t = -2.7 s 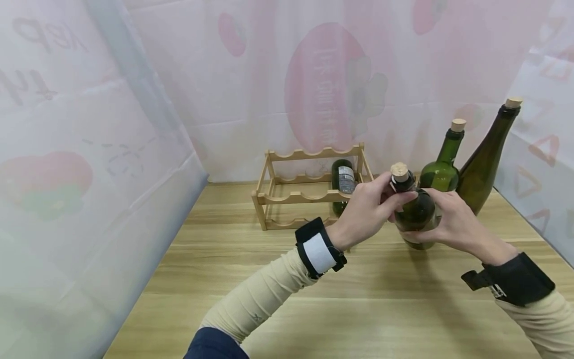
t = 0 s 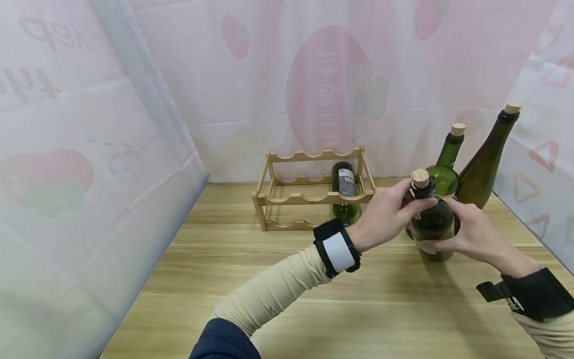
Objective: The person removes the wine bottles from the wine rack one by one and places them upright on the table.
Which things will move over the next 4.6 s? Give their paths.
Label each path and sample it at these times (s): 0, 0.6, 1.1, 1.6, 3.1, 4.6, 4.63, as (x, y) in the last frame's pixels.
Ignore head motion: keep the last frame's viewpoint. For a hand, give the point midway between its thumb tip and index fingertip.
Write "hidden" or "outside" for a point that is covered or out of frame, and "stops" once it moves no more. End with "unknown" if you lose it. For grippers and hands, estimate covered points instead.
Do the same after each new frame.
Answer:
wide dark green wine bottle: (431, 221) (435, 221) (436, 222) (440, 221) (456, 221) (466, 220) (466, 220)
left hand: (422, 198) (423, 197) (425, 198) (428, 198) (447, 197) (459, 196) (459, 196)
right hand: (418, 228) (421, 226) (423, 226) (426, 226) (442, 222) (453, 222) (453, 221)

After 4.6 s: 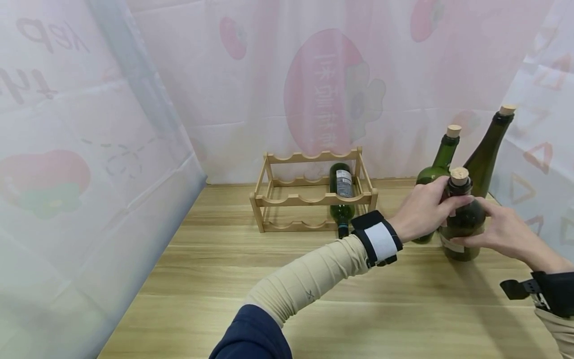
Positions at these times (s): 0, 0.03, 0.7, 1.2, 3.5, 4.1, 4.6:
wide dark green wine bottle: (462, 220) (462, 220) (467, 219) (471, 218) (495, 215) stops
left hand: (455, 197) (455, 197) (464, 194) (467, 194) (513, 171) stops
right hand: (449, 222) (449, 222) (454, 218) (457, 216) (478, 215) stops

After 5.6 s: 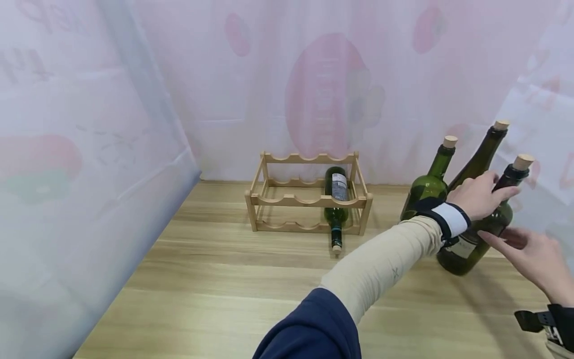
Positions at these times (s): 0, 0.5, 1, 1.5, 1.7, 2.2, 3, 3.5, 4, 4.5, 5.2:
left hand: (498, 184) (456, 198) (424, 216) (390, 219) (375, 219) (355, 220) (329, 227) (331, 232) (334, 235) (338, 231) (337, 231)
right hand: (481, 234) (470, 250) (448, 239) (432, 234) (423, 233) (397, 227) (350, 201) stops

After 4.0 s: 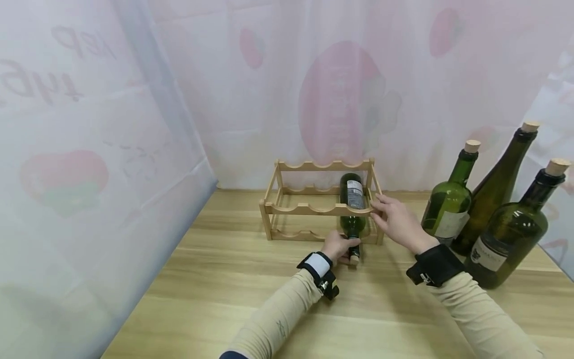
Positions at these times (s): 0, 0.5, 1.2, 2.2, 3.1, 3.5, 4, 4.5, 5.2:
green wine bottle with teal neck band: (352, 209) (353, 209) (352, 208) (350, 211) (353, 221) (353, 227) (352, 233) (352, 237) (354, 245)
left hand: (350, 243) (354, 240) (353, 240) (351, 240) (355, 254) (355, 260) (356, 270) (360, 278) (363, 291)
right hand: (363, 208) (364, 208) (364, 208) (364, 209) (356, 230) (348, 229) (347, 236) (348, 241) (349, 247)

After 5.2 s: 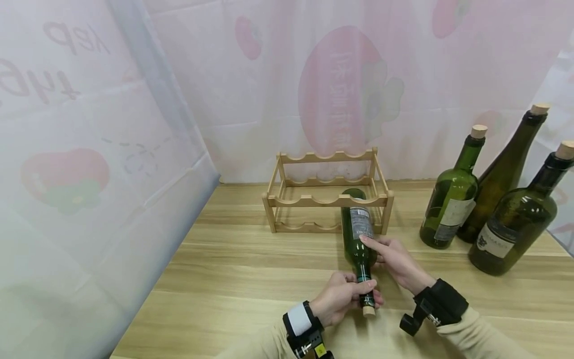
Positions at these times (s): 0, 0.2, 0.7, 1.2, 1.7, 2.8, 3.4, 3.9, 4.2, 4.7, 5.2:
green wine bottle with teal neck band: (359, 237) (359, 239) (361, 246) (361, 251) (359, 256) stops
left hand: (368, 282) (369, 285) (371, 294) (367, 303) (353, 302) (334, 304) (330, 305) (327, 303) (327, 302) (328, 300) (330, 298)
right hand: (354, 239) (354, 242) (356, 248) (356, 252) (353, 254) (348, 255) (355, 249) stops

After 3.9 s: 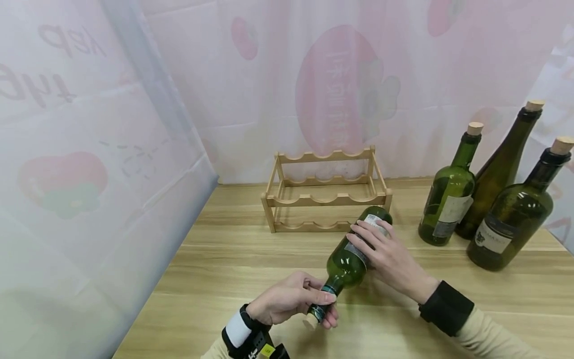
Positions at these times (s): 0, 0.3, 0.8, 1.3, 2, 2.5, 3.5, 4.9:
green wine bottle with teal neck band: (353, 254) (354, 254) (354, 253) (356, 255) (360, 256) (365, 256) (376, 256) (388, 254)
left hand: (328, 302) (327, 301) (329, 298) (330, 297) (334, 291) (341, 291) (355, 287) (374, 282)
right hand: (347, 250) (348, 250) (348, 249) (350, 248) (356, 251) (362, 252) (375, 248) (385, 246)

